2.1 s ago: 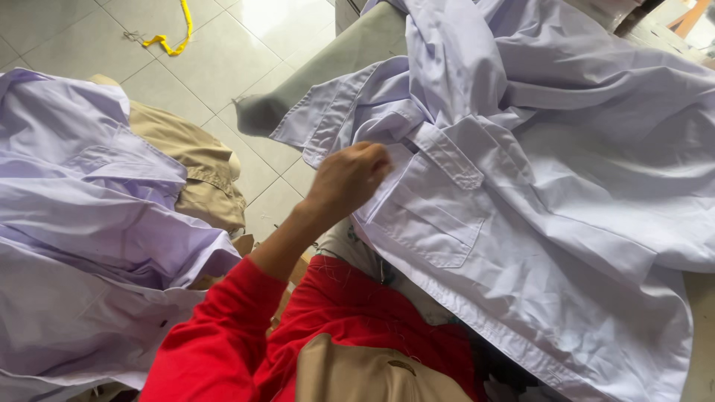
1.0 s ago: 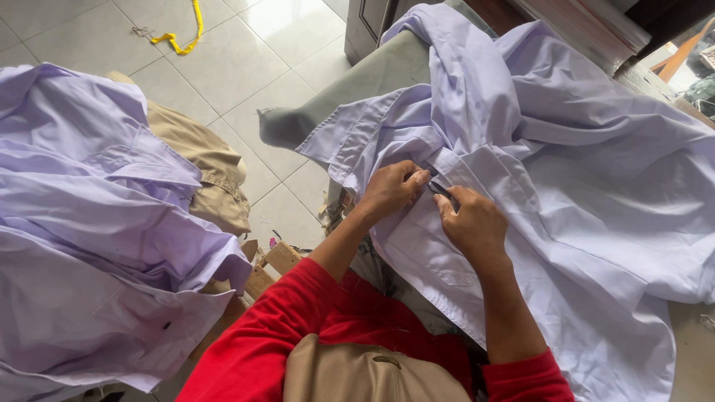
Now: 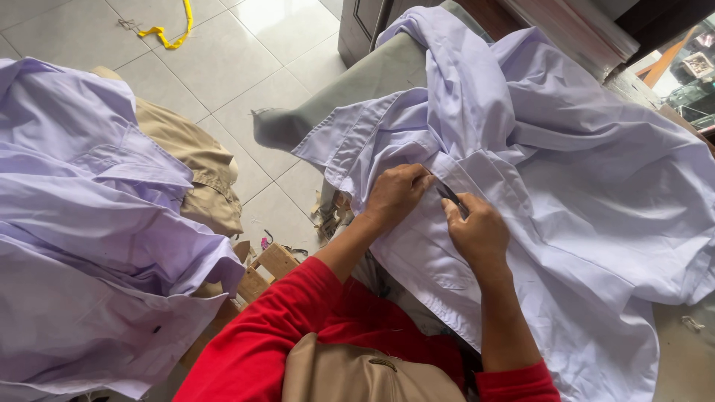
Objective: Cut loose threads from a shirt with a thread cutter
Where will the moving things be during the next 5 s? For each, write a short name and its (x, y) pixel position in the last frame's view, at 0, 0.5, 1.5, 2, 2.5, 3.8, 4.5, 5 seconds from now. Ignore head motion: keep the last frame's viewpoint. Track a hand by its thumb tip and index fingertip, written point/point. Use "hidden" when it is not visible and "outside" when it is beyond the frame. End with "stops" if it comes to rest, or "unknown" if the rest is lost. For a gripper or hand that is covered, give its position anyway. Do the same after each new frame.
lavender shirt: (520, 201) (520, 200) (551, 214) (558, 217) (530, 193) (546, 214) stops
black thread cutter: (452, 198) (444, 193) (500, 204) (512, 208) (513, 209) (501, 214) (504, 225) (499, 224)
left hand: (429, 177)/(428, 178) (427, 173)/(426, 177) (465, 209)/(458, 186) (474, 201)/(461, 176) (475, 201)/(459, 198) (472, 210)/(477, 195) stops
right hand: (445, 203)/(452, 202) (443, 198)/(447, 196) (479, 207)/(481, 217) (489, 207)/(487, 208) (488, 207)/(488, 206) (494, 221)/(499, 215) (496, 229)/(500, 223) (492, 230)/(497, 223)

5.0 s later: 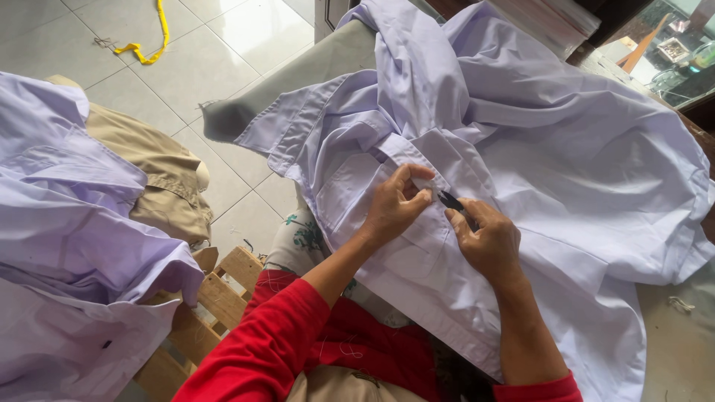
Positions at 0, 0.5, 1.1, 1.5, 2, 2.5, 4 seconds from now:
black thread cutter: (456, 205) (453, 203) (474, 207) (474, 188) (450, 176) (450, 183) (449, 176)
left hand: (425, 195)/(430, 175) (428, 198)/(436, 173) (425, 200)/(440, 170) (441, 182)/(436, 175) (424, 159)/(426, 161) (425, 165)/(430, 168) (426, 171)/(432, 172)
right hand: (448, 212)/(454, 205) (443, 209)/(451, 208) (453, 198)/(460, 192) (471, 191)/(465, 190) (438, 179)/(445, 172) (443, 190)/(450, 180) (442, 174)/(439, 173)

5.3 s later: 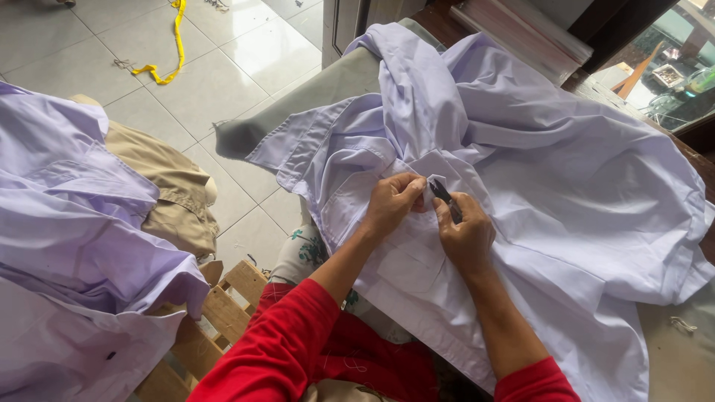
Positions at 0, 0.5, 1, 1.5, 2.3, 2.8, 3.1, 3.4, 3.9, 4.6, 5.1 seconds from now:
lavender shirt: (500, 201) (503, 202) (500, 204) (508, 205) (523, 206) (506, 206) (505, 207) (505, 210) (523, 210) (514, 227) (501, 227)
black thread cutter: (445, 197) (462, 202) (470, 194) (558, 189) (528, 228) (460, 205) (460, 206) (458, 205) (502, 211) (642, 378) outside
left hand: (424, 180)/(429, 182) (429, 202)/(432, 198) (391, 196)/(379, 179) (397, 208)/(384, 179) (432, 300)/(437, 304) (392, 295)/(387, 300) (353, 253)/(357, 263) (384, 265)/(380, 278) (299, 301)/(277, 327) (330, 166)/(337, 166) (348, 179)/(331, 139)
right hand: (438, 199)/(445, 204) (445, 195)/(452, 182) (453, 215)/(450, 196) (532, 210)/(534, 197) (515, 218)/(499, 204) (451, 202)/(444, 204) (448, 202)/(443, 204) (447, 201)/(442, 204) (484, 213)/(475, 201) (625, 368)/(644, 371) outside

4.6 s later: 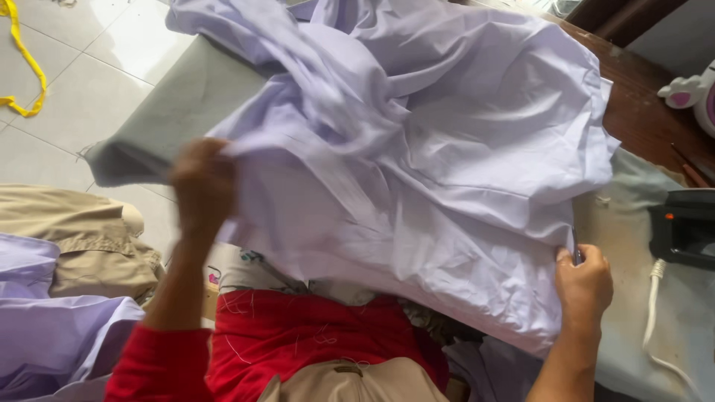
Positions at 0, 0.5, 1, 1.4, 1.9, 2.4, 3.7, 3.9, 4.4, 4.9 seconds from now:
lavender shirt: (430, 162) (410, 169) (413, 177) (416, 178) (417, 179) (396, 177) (382, 170) stops
black thread cutter: (578, 256) (629, 291) (576, 248) (540, 219) (481, 217) (407, 213) (351, 173) (364, 196) (349, 198) (350, 197)
left hand: (224, 158)/(231, 156) (249, 165)/(212, 128) (243, 215)/(242, 182) (384, 226)/(375, 190) (367, 208)/(366, 203) (336, 174)/(339, 220) (325, 188)/(326, 185) (323, 184)/(319, 184) (320, 183)/(318, 185) (318, 177)/(316, 180)
right hand: (563, 253)/(579, 249) (595, 291)/(604, 277) unknown

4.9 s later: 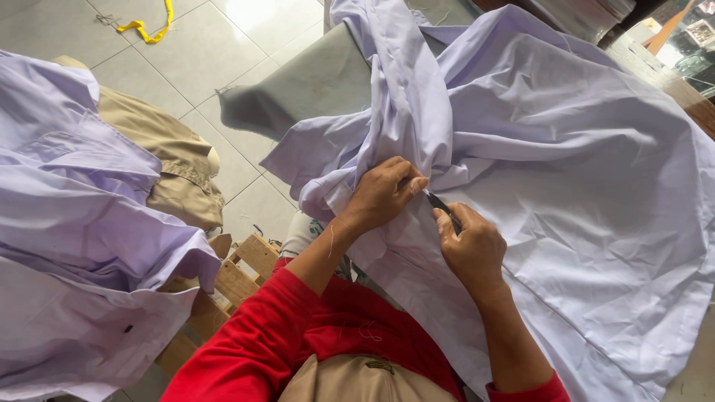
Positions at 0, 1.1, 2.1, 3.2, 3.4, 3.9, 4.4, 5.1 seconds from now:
lavender shirt: (492, 192) (490, 195) (491, 173) (528, 218) (520, 213) (507, 196) (504, 198) (494, 204)
black thread cutter: (445, 211) (497, 179) (634, 151) (714, 350) (642, 336) (523, 266) (548, 270) (503, 272)
left hand: (422, 182)/(417, 184) (377, 176)/(384, 225) (439, 166)/(421, 178) (436, 128)/(441, 124) (437, 119)/(435, 107) (383, 76)/(379, 80) (497, 334)/(493, 333) (413, 239)/(422, 271)
right hand: (437, 211)/(443, 216) (473, 175)/(463, 171) (609, 162)/(611, 164) (675, 317)/(664, 306) (617, 316)/(610, 305) (511, 259)/(508, 246) (509, 261)/(509, 255) (473, 248)/(489, 226)

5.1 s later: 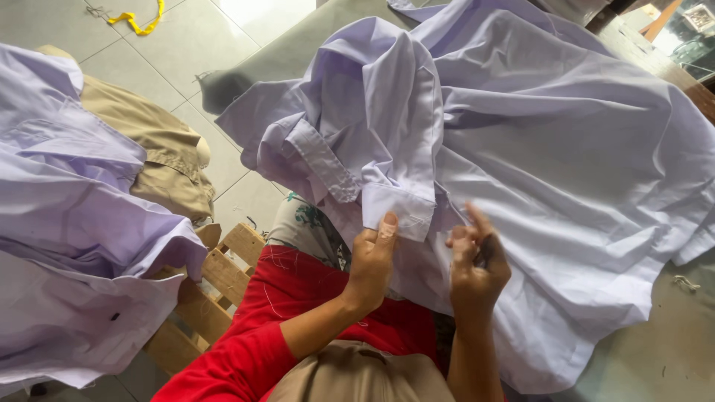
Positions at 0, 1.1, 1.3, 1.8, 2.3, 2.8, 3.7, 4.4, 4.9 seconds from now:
lavender shirt: (475, 184) (487, 171) (487, 170) (484, 170) (484, 172) (483, 172) (481, 171) (484, 170) (487, 169)
black thread cutter: (483, 252) (468, 210) (481, 227) (446, 214) (441, 217) (446, 219) (437, 213) (453, 219) (454, 175)
left hand: (392, 220)/(401, 252) (422, 227)/(420, 216) (417, 226)/(416, 214) (413, 214)/(409, 201) (412, 217)/(410, 205) (416, 217)/(415, 202) (422, 216)/(418, 204) (430, 233)/(423, 210) (421, 233)/(418, 217)
right hand: (453, 229)/(469, 206) (441, 209)/(438, 213) (454, 238)/(448, 239) (434, 222)/(445, 217) (429, 220)/(445, 224) (432, 222)/(448, 228) (426, 219)/(442, 221) (427, 217)/(436, 201) (430, 180)/(425, 176)

